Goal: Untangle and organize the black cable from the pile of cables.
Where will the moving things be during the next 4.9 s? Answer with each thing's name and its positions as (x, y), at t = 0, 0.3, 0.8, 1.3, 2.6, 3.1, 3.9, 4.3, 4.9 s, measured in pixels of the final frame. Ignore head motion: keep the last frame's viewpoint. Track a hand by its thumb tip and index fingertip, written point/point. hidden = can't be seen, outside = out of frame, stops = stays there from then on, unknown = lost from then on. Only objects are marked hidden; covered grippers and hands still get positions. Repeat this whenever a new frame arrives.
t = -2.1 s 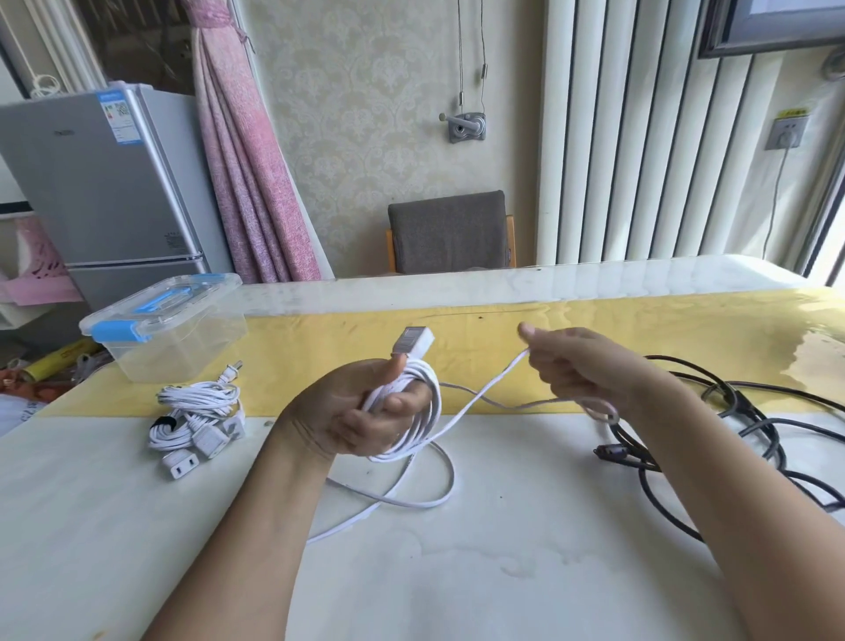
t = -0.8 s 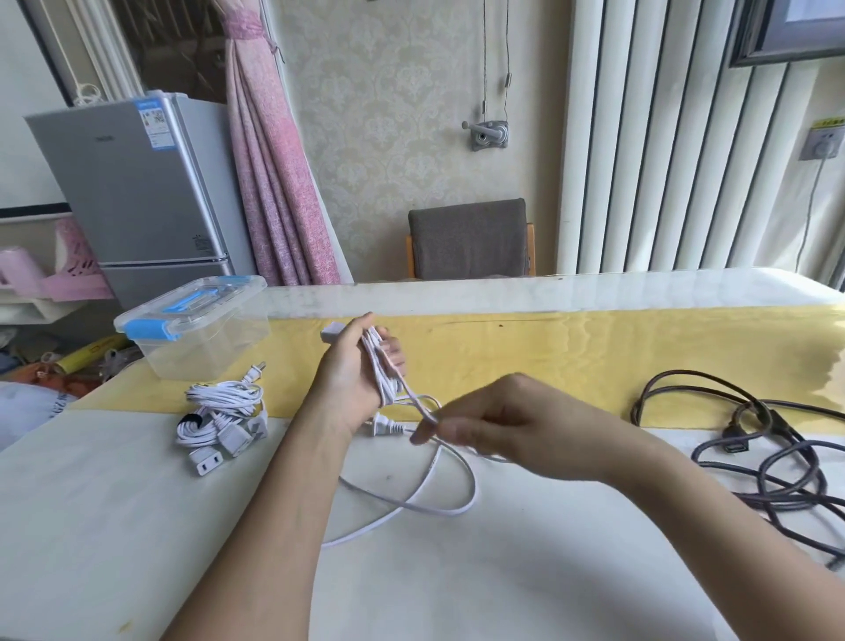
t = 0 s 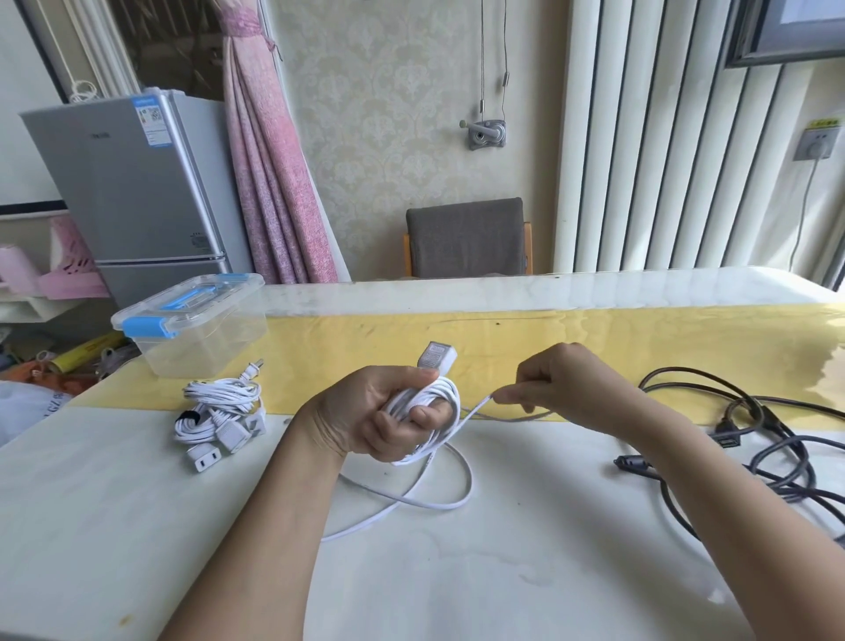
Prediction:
white extension cord: (425, 412) (428, 416) (430, 412) (416, 365) (434, 416) (419, 380) (416, 402) (438, 413) (417, 375)
left hand: (451, 381)/(440, 418) (452, 383)/(438, 430) (474, 382)/(461, 425) (418, 309)/(428, 347) (477, 390)/(459, 435) (417, 312)/(438, 361) (434, 346)/(418, 388) (465, 390)/(469, 449) (418, 313)/(450, 357)
right hand: (493, 401)/(533, 417) (534, 371)/(602, 367) (593, 275)/(563, 294) (457, 400)/(415, 394) (581, 290)/(549, 295) (472, 360)/(425, 381) (504, 407)/(508, 421) (572, 305)/(569, 335) (444, 406)/(402, 399)

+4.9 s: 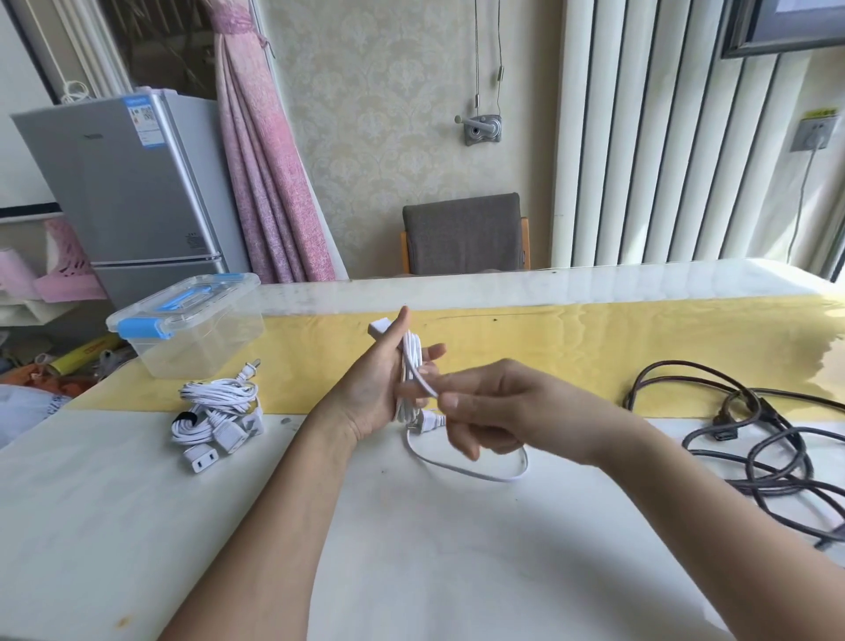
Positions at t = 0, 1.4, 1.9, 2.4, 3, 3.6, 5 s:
white extension cord: (412, 373) (443, 403) (467, 407) (417, 370) (438, 392) (444, 424) (457, 426)
left hand: (413, 310)/(446, 354) (472, 348)/(493, 411) (506, 406)/(508, 440) (411, 306)/(453, 343) (448, 326)/(453, 384) (480, 371)/(488, 431) (474, 350)/(452, 425)
right hand: (438, 403)/(396, 397) (583, 261)/(545, 280) (602, 255)/(564, 259) (446, 372)/(425, 399) (467, 435)/(465, 440) (556, 302)/(591, 318) (487, 465)/(485, 452)

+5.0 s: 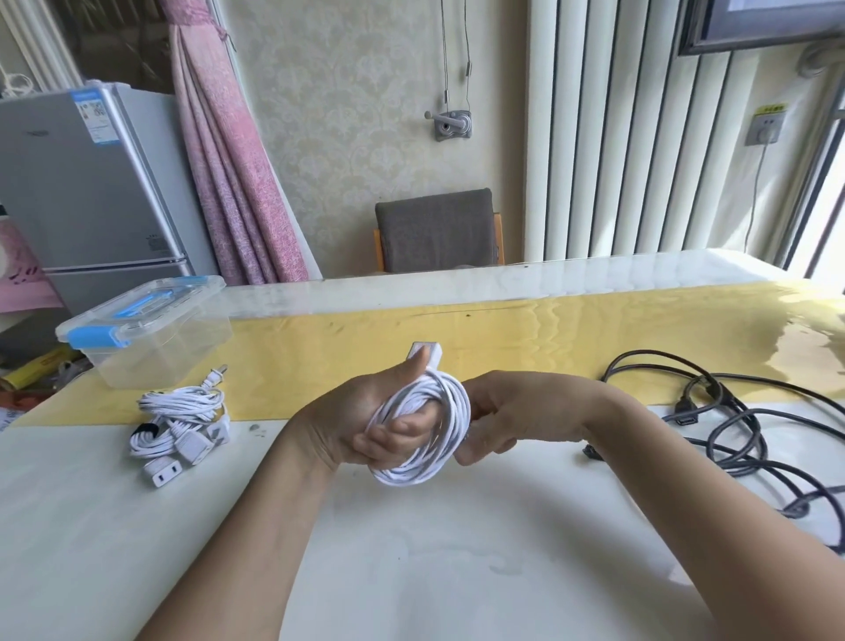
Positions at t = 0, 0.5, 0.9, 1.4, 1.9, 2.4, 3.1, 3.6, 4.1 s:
white extension cord: (425, 426) (417, 430) (446, 438) (530, 376) (611, 337) (574, 350) (565, 364) (517, 349) (453, 341)
black power cable: (723, 436) (723, 436) (723, 436) (723, 436) (723, 436) (723, 436) (736, 459) (610, 500) (593, 489)
black velcro strap: hidden hidden outside outside outside outside outside (568, 388) (551, 353)
black velcro strap: hidden hidden outside outside outside outside outside (585, 408) (529, 409)
left hand: (440, 348)/(419, 425) (456, 360)/(411, 431) (502, 367)/(431, 425) (573, 366)/(535, 376) (610, 291)/(603, 317) (581, 312)/(566, 337) (570, 329)/(557, 354) (515, 317)/(511, 337) (454, 310)/(448, 338)
right hand: (458, 462)/(454, 450) (441, 447)/(442, 453) (465, 422)/(469, 424) (553, 362)/(543, 363) (668, 358)/(652, 379) outside (780, 406)/(839, 395) (596, 384)/(580, 375) (546, 355)/(549, 364)

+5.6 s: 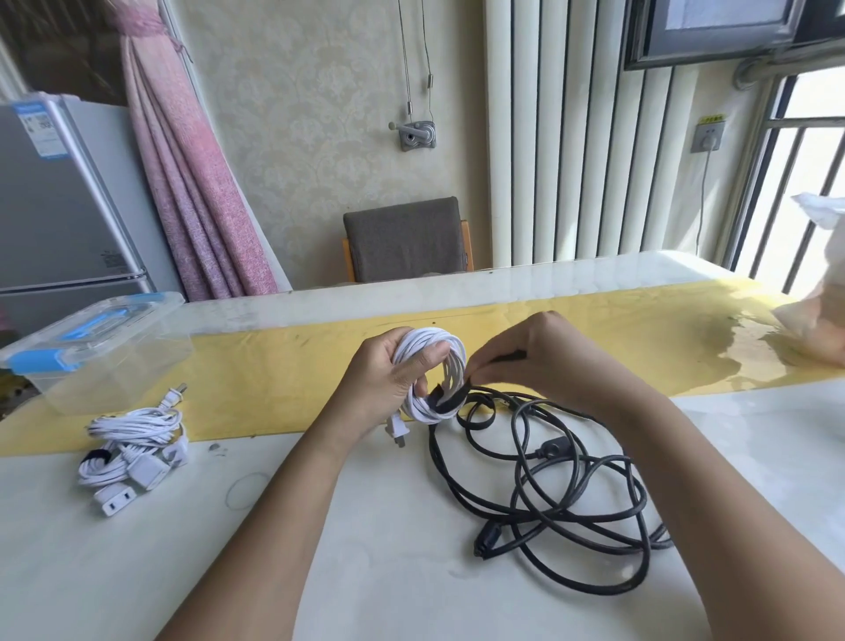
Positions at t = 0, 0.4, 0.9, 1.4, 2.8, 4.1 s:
white extension cord: (430, 375) (434, 384) (432, 380) (453, 378) (443, 394) (446, 403)
black velcro strap: (453, 395) (458, 374) (472, 357) (469, 332) (468, 352) (471, 335)
left hand: (455, 345)/(440, 357) (463, 355)/(444, 370) (461, 355)/(438, 382) (475, 338)/(464, 334) (449, 352)/(459, 342) (464, 356)/(455, 356)
right hand: (471, 381)/(462, 378) (455, 380)/(463, 368) (451, 368)/(470, 351) (469, 347)/(476, 344) (470, 345)/(471, 341) (488, 319)/(477, 329)

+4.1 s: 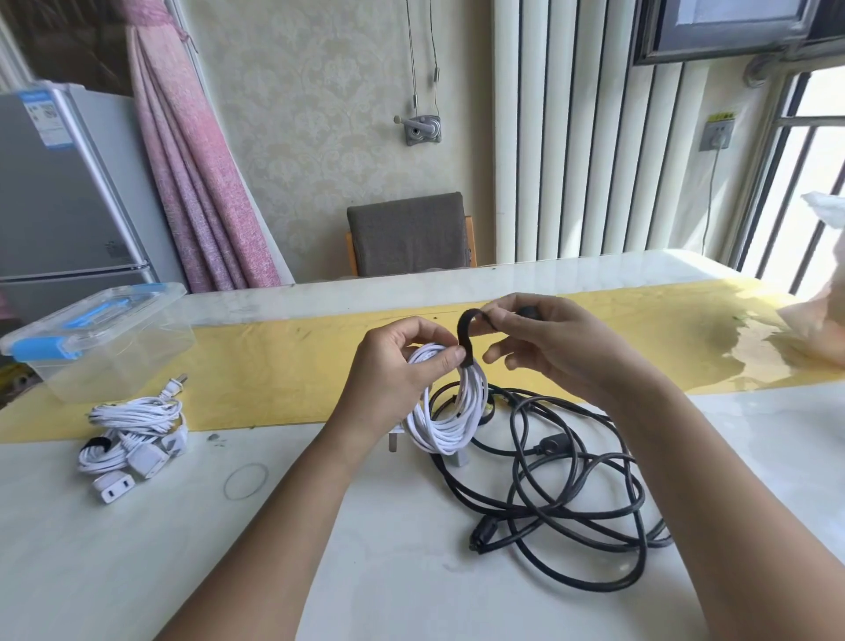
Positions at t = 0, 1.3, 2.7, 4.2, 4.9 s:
white extension cord: (445, 398) (455, 390) (447, 377) (468, 388) (437, 375)
black velcro strap: (470, 328) (475, 354) (458, 319) (487, 338) (436, 331)
left hand: (464, 350)/(455, 350) (473, 339)/(458, 330) (442, 328)/(457, 321) (495, 366)/(489, 324) (449, 336)/(447, 326)
right hand: (489, 314)/(478, 324) (471, 351)/(485, 345) (452, 327)/(451, 321) (471, 345)/(455, 345) (449, 330)/(459, 325)

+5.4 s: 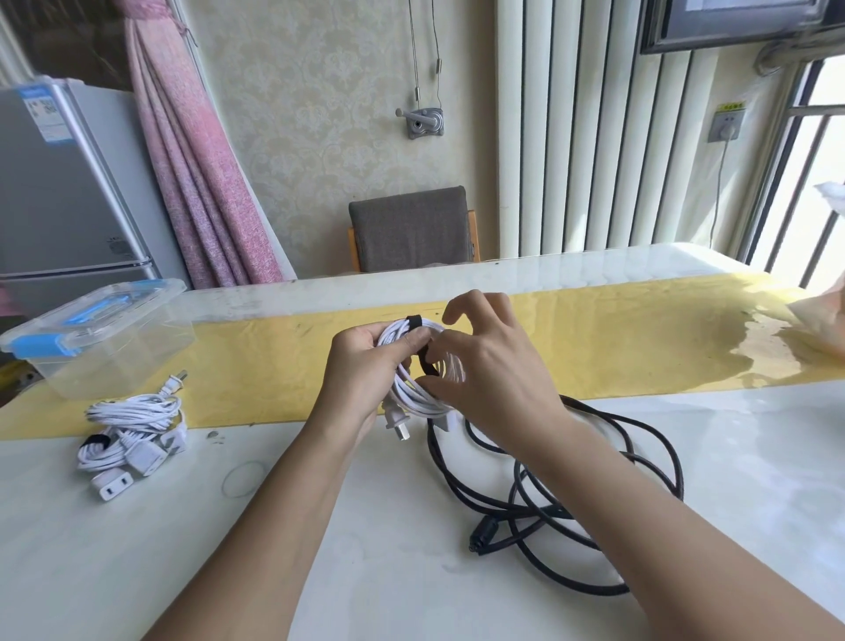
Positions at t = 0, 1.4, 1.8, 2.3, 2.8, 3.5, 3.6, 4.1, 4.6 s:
white extension cord: (419, 369) (428, 391) (453, 394) (454, 389) (447, 383) (438, 393) (445, 395) (488, 363) (302, 351)
black velcro strap: (419, 337) (429, 339) (458, 322) (455, 319) (445, 320) (442, 369) (449, 373) (517, 341) (308, 321)
left hand: (427, 330)/(428, 337) (435, 346)/(440, 334) (446, 332)/(460, 334) (461, 341)/(462, 330) (452, 336)/(444, 311) (421, 304)/(418, 318) (426, 310)/(422, 319) (479, 352)/(467, 351) (281, 344)/(295, 357)
right hand: (423, 378)/(439, 363) (443, 337)/(437, 346) (462, 327)/(464, 334) (462, 329)/(461, 335) (455, 327)/(448, 320) (442, 308)/(454, 372) (448, 309)/(463, 375) (507, 295)/(502, 341) (475, 352)/(494, 366)

